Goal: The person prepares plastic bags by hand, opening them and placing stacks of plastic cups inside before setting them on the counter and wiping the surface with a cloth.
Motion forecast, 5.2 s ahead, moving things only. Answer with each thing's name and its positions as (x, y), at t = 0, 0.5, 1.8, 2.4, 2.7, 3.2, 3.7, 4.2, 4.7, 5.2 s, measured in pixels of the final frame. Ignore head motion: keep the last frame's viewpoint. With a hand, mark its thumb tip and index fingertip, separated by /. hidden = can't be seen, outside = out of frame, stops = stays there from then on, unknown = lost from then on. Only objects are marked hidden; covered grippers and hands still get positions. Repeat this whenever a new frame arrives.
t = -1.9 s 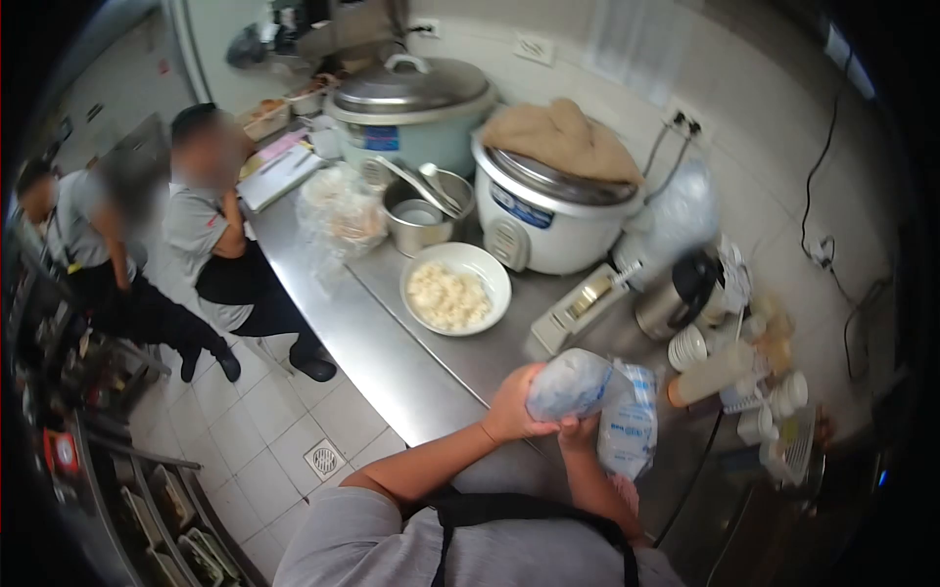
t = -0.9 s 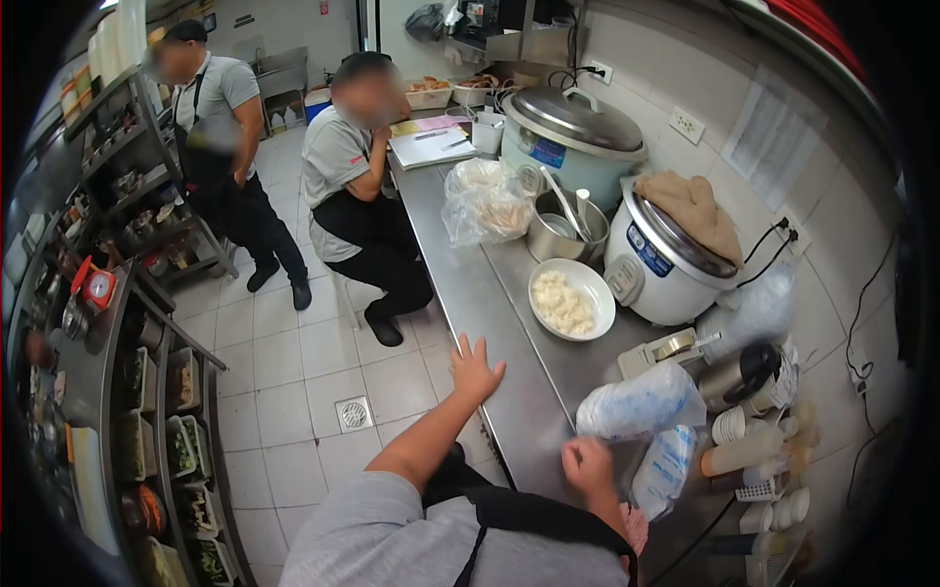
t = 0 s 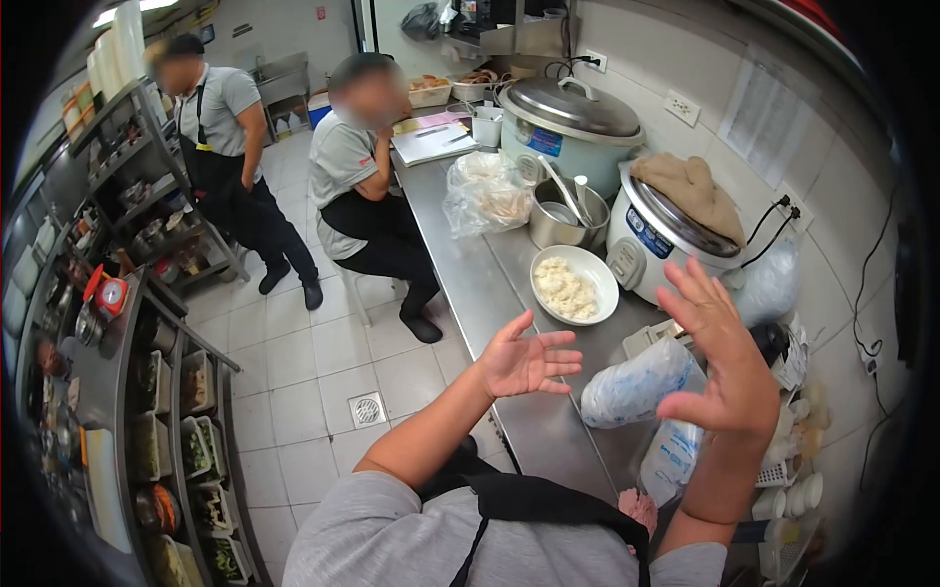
flat pack of blue-printed plastic bags: (671, 461) (671, 461) (671, 461) (671, 461) (674, 446) (666, 446) (670, 449) (668, 447) (674, 434) (687, 438)
small clear plastic bag: hidden hidden hidden hidden hidden hidden hidden (622, 478) (621, 464) (602, 431)
left hand: (528, 310)/(577, 337) (525, 377)/(511, 346) (526, 377)/(516, 347) (526, 379)/(516, 348) (526, 378)/(515, 348) (525, 379)/(515, 350) (554, 408)/(552, 383) (610, 474)/(622, 469) (611, 439)/(611, 443) (575, 391)/(582, 396)
right hand: (659, 417)/(669, 293) (649, 356)/(667, 334) (653, 511)/(671, 500) (656, 495)/(665, 488) (662, 473)/(669, 469) (647, 479)/(667, 471) (654, 477)/(660, 466) (600, 484)/(648, 466) (646, 470)/(677, 453) (636, 465)/(653, 455)

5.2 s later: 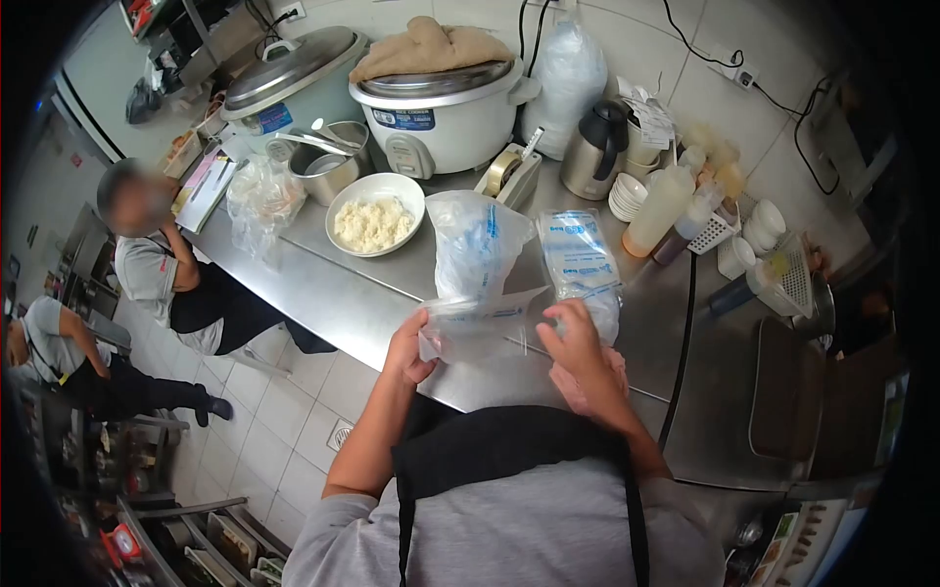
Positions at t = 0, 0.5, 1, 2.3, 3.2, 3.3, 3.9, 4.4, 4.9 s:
flat pack of blue-printed plastic bags: (579, 269) (579, 269) (579, 254) (564, 253) (570, 271) stops
small clear plastic bag: (477, 327) (466, 349) (508, 301) (508, 301) hidden hidden hidden hidden hidden
large clear bag with blue print: hidden hidden hidden hidden (506, 366) (504, 370) (479, 362) (455, 356) (417, 374)
left hand: (426, 311)/(440, 309) (470, 343)/(463, 337) (575, 302)/(578, 284) (580, 303)/(579, 298) (520, 310)/(531, 293) (521, 345)/(528, 308) (493, 319)/(501, 332) (414, 288)/(459, 299) (480, 319)/(495, 310)
right hand: (545, 330)/(553, 309) (596, 332)/(606, 315) (582, 342)/(586, 326) (553, 269)/(560, 256) (530, 339)/(522, 341) (537, 332)/(527, 336) (539, 317)/(536, 314) (532, 317)/(531, 320) (505, 331)/(498, 330)

